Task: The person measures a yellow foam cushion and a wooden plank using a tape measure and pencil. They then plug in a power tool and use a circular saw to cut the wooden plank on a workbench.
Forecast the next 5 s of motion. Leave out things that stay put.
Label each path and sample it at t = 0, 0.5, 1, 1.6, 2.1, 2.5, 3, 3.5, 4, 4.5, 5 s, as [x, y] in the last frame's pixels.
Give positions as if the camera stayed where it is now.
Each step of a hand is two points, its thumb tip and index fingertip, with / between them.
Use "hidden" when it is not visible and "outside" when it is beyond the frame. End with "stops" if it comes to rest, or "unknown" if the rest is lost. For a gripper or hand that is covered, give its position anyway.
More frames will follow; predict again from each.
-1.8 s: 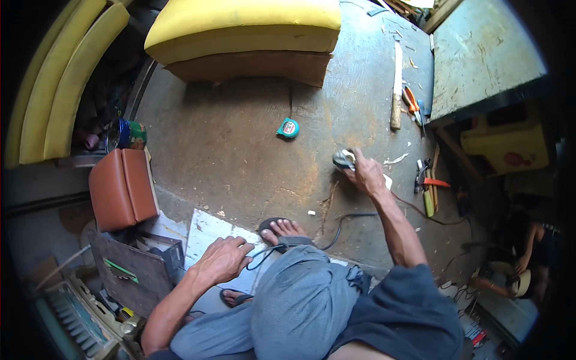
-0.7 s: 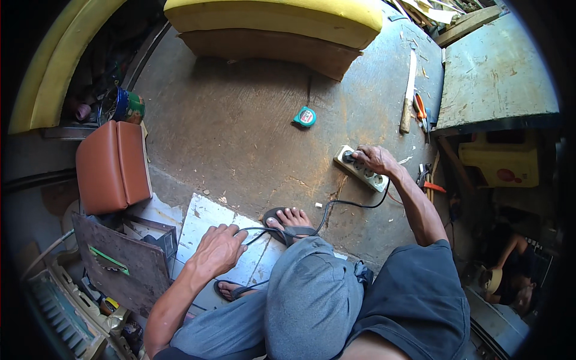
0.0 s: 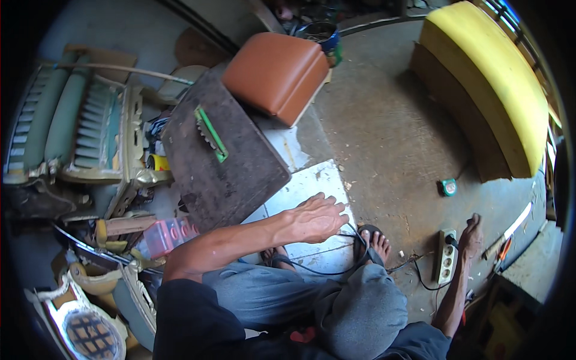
broom with blue head: [131, 70] [131, 70] [131, 70] [131, 70] [131, 70] [131, 70] [131, 70] [158, 52] [131, 74] [165, 66] hidden
left hand: [337, 233]/[337, 222] [268, 221]/[278, 213] [216, 242]/[204, 241] [249, 222]/[242, 219] [252, 222]/[246, 218] [239, 236]/[235, 230] [159, 109]/[160, 110] [158, 41]/[164, 46] [132, 59]/[135, 67] [161, 72]/[164, 68] unknown
right hand: [472, 218]/[473, 218] [443, 213]/[441, 212] [350, 219]/[356, 219] [354, 208]/[359, 213] [358, 207]/[362, 213] [359, 207]/[363, 215] [363, 205]/[366, 215] [369, 213]/[370, 224] [367, 210]/[370, 222] [362, 207]/[364, 217] [384, 223]/[386, 222]

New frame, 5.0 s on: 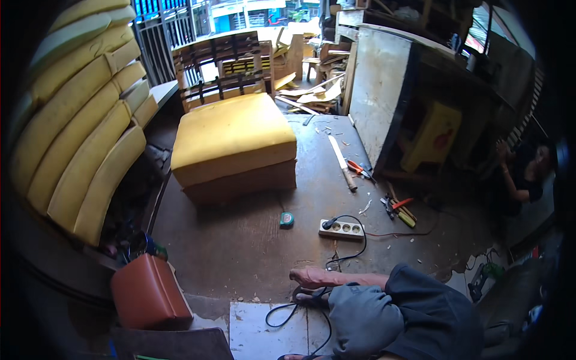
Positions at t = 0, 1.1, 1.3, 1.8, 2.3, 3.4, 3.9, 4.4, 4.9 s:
long wooden plank: hidden [469, 64] [451, 105] [408, 118] [303, 208] [290, 255] [297, 260] [299, 253] [311, 264]
right hand: [295, 280]/[297, 278] [494, 109]/[496, 95] [473, 186]/[477, 167] [426, 250]/[439, 227] [404, 256]/[399, 243] [412, 262]/[407, 254] [403, 262]/[400, 259] [402, 259]/[399, 257] [395, 246]/[396, 246]

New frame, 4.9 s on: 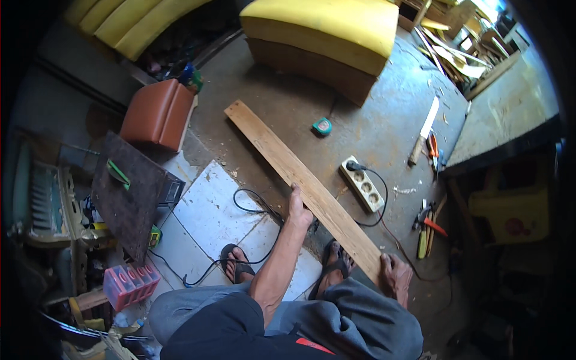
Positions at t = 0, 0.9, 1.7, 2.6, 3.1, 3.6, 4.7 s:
long wooden plank: [309, 189] [324, 209] [328, 213] [338, 217] stops
teal and pink tape measure: [322, 127] [322, 127] [319, 129] [356, 258] [319, 195] [332, 215] hidden
left hand: [292, 181]/[306, 177] [291, 185]/[301, 186] [315, 136]/[313, 119] [345, 263]/[339, 249] [307, 199]/[302, 195] [324, 220]/[318, 214] [304, 210]/[299, 199]
right hand: [385, 256]/[387, 256] [409, 278]/[403, 279] [393, 269]/[394, 265] [358, 259]/[356, 260] [407, 281]/[403, 285] [407, 280]/[403, 281] [516, 300]/[520, 303]

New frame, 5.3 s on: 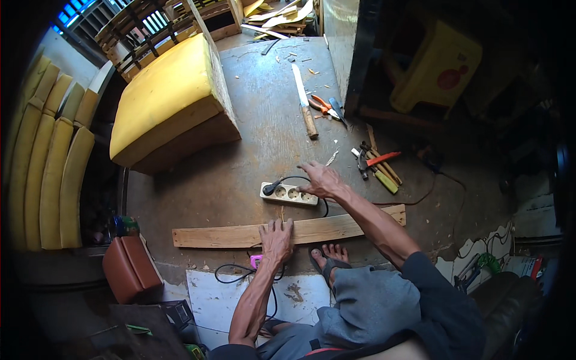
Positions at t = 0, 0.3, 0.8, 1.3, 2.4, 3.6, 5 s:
white power strip: [289, 193] [300, 187] [412, 230] [424, 241] stops
black power cord with plug: [246, 270] [246, 270] [299, 276] [307, 277] stops
long wooden plank: [292, 232] [277, 234] [253, 218] [257, 209] [249, 213] [255, 209] [243, 216]
left hand: [288, 247]/[288, 221] [257, 251]/[254, 225] [237, 238]/[229, 213] [241, 228]/[234, 204] [242, 232]/[236, 216] [238, 232]/[231, 216] [277, 216]/[276, 203]
right hand: [301, 191]/[304, 168] [317, 196]/[319, 175] [412, 247]/[423, 242] [444, 219]/[451, 223] [434, 208]/[436, 208] [451, 199]/[446, 201] [333, 259]/[337, 265]

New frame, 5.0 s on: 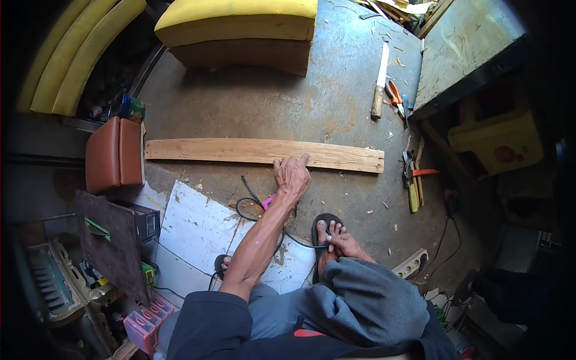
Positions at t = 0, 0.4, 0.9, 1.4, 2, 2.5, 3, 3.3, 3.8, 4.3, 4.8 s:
long wooden plank: [265, 151] [269, 152] [278, 151] [283, 154] stops
steel try square with red handle: hidden hidden hidden hidden [457, 263] [434, 250] [395, 177] [357, 151] [361, 143] stops
left hand: [302, 168]/[307, 156] [300, 169]/[304, 156] [300, 168]/[304, 154] [293, 168]/[298, 152] [293, 176]/[300, 154] [298, 181]/[298, 163] [373, 223]/[380, 200] [354, 193]/[354, 176] [350, 187]/[363, 155] stops
right hand: [330, 238]/[330, 245] [328, 237]/[331, 248] [327, 239]/[325, 247] [390, 237]/[387, 237] [438, 265]/[442, 267] [436, 252]/[440, 245] [396, 165]/[387, 166] [370, 176]/[364, 178] [360, 180]/[354, 180] [371, 190]/[371, 186] [376, 157]/[376, 155]

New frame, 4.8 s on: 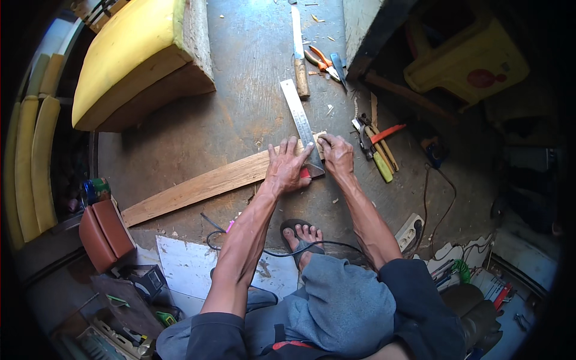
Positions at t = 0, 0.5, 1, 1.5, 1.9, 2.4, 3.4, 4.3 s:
long wooden plank: [229, 177] [229, 177] [229, 177] [229, 177] [207, 183] [118, 246] [136, 245] [189, 295]
steel try square with red handle: [304, 130] [306, 128] [304, 130] [305, 129] [357, 149] hidden hidden hidden
pencil: [322, 143] [323, 151] [319, 139] [342, 182] hidden hidden hidden hidden
dark table saw with green blade slot: [126, 308] [126, 308] [126, 308] [126, 308] [126, 308] [126, 308] [138, 321] [162, 326]
left hand: [307, 180]/[311, 145] [309, 181]/[313, 145] [307, 181]/[312, 145] [303, 178]/[302, 143] [243, 171]/[248, 147] unknown
right hand: [322, 140]/[323, 137] [325, 154]/[323, 149] [321, 142]/[319, 138] [322, 170]/[320, 172] [376, 178]/[389, 163] [145, 226]/[118, 158] [201, 239]/[147, 213] [236, 250]/[191, 239]

